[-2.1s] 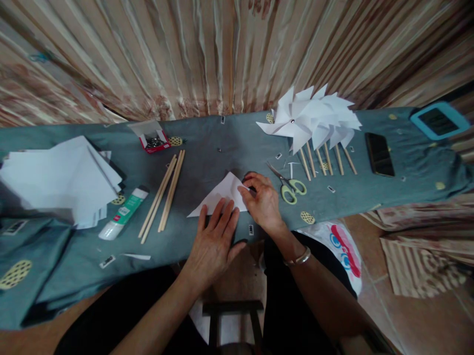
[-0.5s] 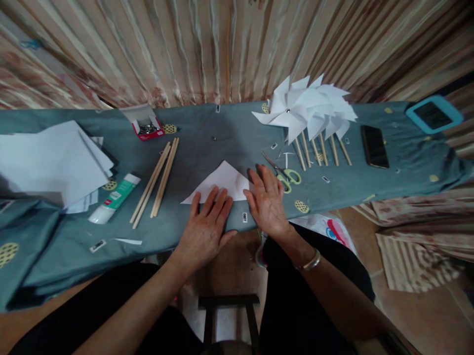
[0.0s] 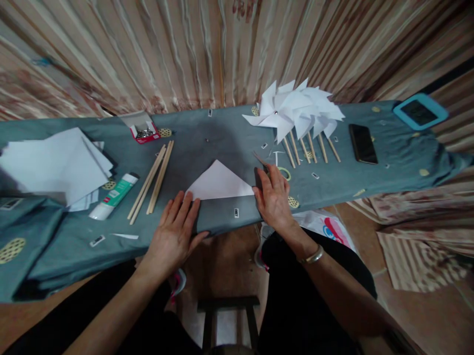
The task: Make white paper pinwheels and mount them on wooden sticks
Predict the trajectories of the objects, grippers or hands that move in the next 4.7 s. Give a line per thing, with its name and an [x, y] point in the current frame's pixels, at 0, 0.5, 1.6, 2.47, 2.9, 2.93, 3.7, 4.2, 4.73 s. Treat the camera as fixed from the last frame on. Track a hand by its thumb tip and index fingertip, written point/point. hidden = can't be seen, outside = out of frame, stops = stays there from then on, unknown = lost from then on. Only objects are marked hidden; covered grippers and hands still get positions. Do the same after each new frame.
white square paper sheet: [218, 183] [216, 185] [216, 186] [217, 183] [218, 184] [218, 184] [219, 186] [240, 162] [222, 184]
left hand: [206, 230]/[199, 201] [198, 230]/[190, 201] [188, 226]/[186, 201] [203, 201]/[197, 177] [203, 200]/[194, 174] [203, 200]/[194, 174] [208, 200]/[199, 172] [220, 200]/[219, 169] [211, 205]/[216, 206]
right hand: [256, 188]/[258, 170] [250, 188]/[246, 173] [253, 187]/[251, 171] [234, 193]/[239, 178] [235, 195]/[238, 178] [236, 195]/[238, 179] [230, 196]/[233, 180] [241, 183]/[237, 185] [236, 204]/[225, 194]

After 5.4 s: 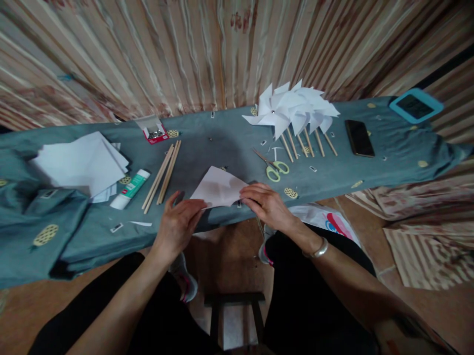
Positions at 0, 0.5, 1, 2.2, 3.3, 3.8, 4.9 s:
white square paper sheet: [218, 189] [216, 187] [217, 185] [218, 184] [219, 187] [217, 189] [213, 180]
left hand: [203, 209]/[208, 207] [198, 196]/[192, 177] [227, 216]/[225, 193] [228, 213]/[226, 190] [214, 222]/[212, 197] [189, 233]/[187, 209] [193, 193]/[186, 175]
right hand: [243, 200]/[236, 200] [237, 187]/[237, 191] [236, 186]/[237, 188] [237, 183]/[238, 188] [238, 192]/[244, 172] [257, 187]/[258, 171] [241, 180]/[236, 179]

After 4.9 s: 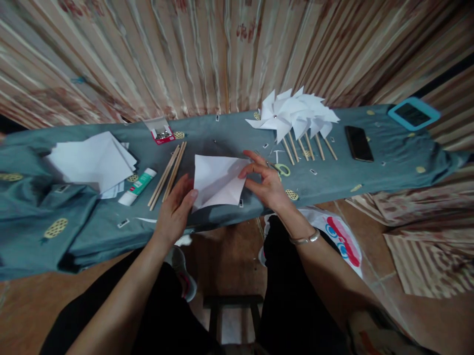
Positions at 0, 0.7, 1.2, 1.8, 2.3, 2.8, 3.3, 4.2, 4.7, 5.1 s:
white square paper sheet: [218, 179] [227, 168] [216, 157] [200, 147] [183, 141] [196, 146] [200, 147] [200, 150] [205, 151] [205, 151]
green-handled scissors: [277, 168] [277, 168] [271, 166] [262, 175] [246, 195] stops
left hand: [198, 190]/[191, 175] [215, 176]/[213, 176] [209, 165]/[206, 166] [189, 156]/[185, 156] [177, 154]/[172, 154] [187, 159]/[184, 161] [191, 160]/[186, 162] [190, 160]/[185, 161] [196, 164]/[193, 161] [195, 164]/[192, 162]
right hand: [244, 180]/[239, 179] [241, 170]/[243, 164] [277, 167]/[273, 165] [263, 180]/[262, 172] [249, 205]/[236, 196] [249, 199]/[234, 199] [247, 200]/[235, 198] [244, 205]/[235, 198] stops

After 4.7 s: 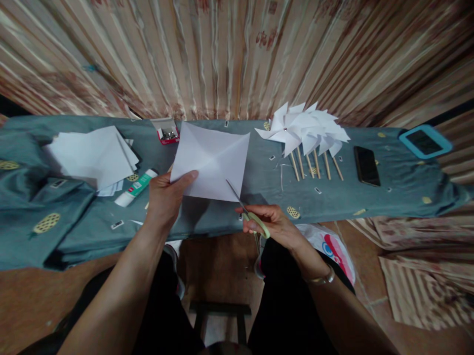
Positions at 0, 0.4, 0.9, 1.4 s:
white square paper sheet: [211, 162] [211, 162] [217, 166] [221, 171]
left hand: [200, 174]/[197, 170] [199, 174]/[196, 170] [204, 176]/[201, 173] [209, 178]/[204, 175]

